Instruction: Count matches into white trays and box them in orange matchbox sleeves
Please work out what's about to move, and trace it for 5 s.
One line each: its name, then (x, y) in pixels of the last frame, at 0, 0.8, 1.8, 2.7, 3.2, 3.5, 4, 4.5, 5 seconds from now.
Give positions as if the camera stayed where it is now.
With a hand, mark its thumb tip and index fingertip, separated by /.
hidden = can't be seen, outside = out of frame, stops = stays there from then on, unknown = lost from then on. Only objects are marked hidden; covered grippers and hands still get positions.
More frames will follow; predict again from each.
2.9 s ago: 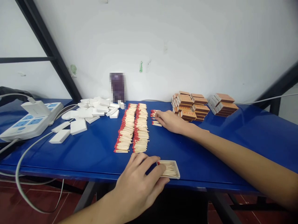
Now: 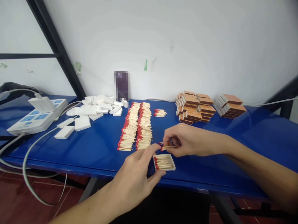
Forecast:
small bunch of red-tipped matches: (168, 147) (163, 145) (164, 143) (168, 145) (164, 161) (164, 161) hidden hidden hidden
left hand: (159, 170)/(161, 148) (164, 169)/(165, 161) (162, 173)/(164, 167) (161, 168)/(162, 148) (162, 170)/(163, 162) (163, 170)/(166, 161) (163, 172)/(165, 164) stops
right hand: (168, 153)/(168, 153) (168, 158)/(170, 161) (170, 144)/(167, 146) (172, 150)/(174, 150) (165, 162)/(168, 164) (164, 161)/(169, 163) (164, 161)/(168, 155) (169, 160)/(169, 158) (160, 116)/(158, 116)

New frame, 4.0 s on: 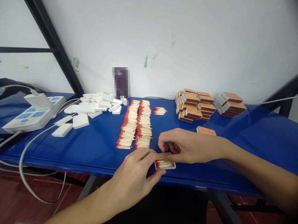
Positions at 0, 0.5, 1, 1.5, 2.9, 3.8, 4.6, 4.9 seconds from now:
right hand: (164, 159)/(168, 153) (168, 159)/(168, 156) (159, 114)/(158, 114) (162, 118)/(161, 121) (161, 117)/(161, 120) (161, 114)/(159, 116) (161, 117)/(160, 120) (158, 122)/(158, 121)

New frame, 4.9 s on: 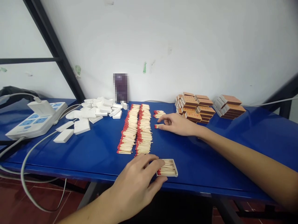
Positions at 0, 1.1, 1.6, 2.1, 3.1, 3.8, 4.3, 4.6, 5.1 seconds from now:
small bunch of red-tipped matches: (160, 126) (166, 138) (164, 140) (164, 143) (163, 142) (166, 142) (168, 156) (164, 166) hidden
left hand: (162, 175)/(167, 166) (162, 174)/(165, 158) (161, 172)/(162, 160) (161, 172)/(166, 164) (164, 175)/(168, 163) (145, 175)/(177, 168) (163, 174)/(167, 160) (162, 175)/(164, 163) (163, 176)/(160, 176)
right hand: (158, 126)/(158, 125) (165, 139)/(171, 143) (163, 165)/(170, 168) (162, 138)/(169, 142) (165, 142)/(167, 144) (170, 144)/(174, 145) (173, 156)/(173, 157) (170, 170)/(172, 171) (207, 142)/(201, 133)

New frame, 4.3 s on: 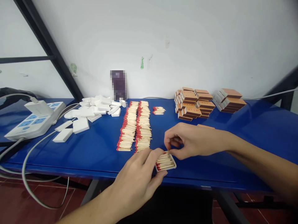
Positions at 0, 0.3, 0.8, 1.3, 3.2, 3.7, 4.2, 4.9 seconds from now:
orange matchbox sleeve: (206, 128) (206, 128) (206, 130) (188, 170) (231, 92) stops
orange matchbox sleeve: hidden hidden hidden hidden hidden (190, 108) (193, 110) (203, 128)
small bunch of red-tipped matches: (168, 152) (164, 161) hidden hidden hidden hidden hidden hidden
white matchbox tray: hidden hidden hidden hidden hidden (112, 102) (116, 111) (118, 113)
left hand: (163, 170)/(166, 156) (162, 171)/(163, 159) (163, 172)/(159, 172) (162, 174)/(159, 163) unknown
right hand: (172, 152)/(173, 152) (170, 166)/(171, 167) (206, 137)/(201, 127) (191, 183)/(182, 171) (237, 99)/(230, 97) (205, 113)/(197, 106) (197, 116)/(189, 112) (158, 115)/(152, 104)

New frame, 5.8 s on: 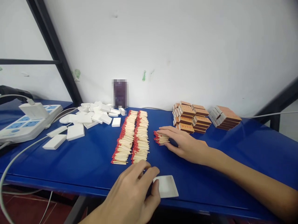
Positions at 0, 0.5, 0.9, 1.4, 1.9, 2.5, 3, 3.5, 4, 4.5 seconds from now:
left hand: (153, 180)/(162, 175) outside outside (155, 197)/(165, 186) (156, 198)/(166, 187) (156, 193)/(163, 179) (157, 195)/(163, 180) stops
right hand: (166, 143)/(157, 134) (168, 148)/(167, 152) (168, 146)/(168, 150) (167, 145)/(165, 147) (165, 144)/(165, 147) (164, 149)/(168, 154) (164, 143)/(162, 145) stops

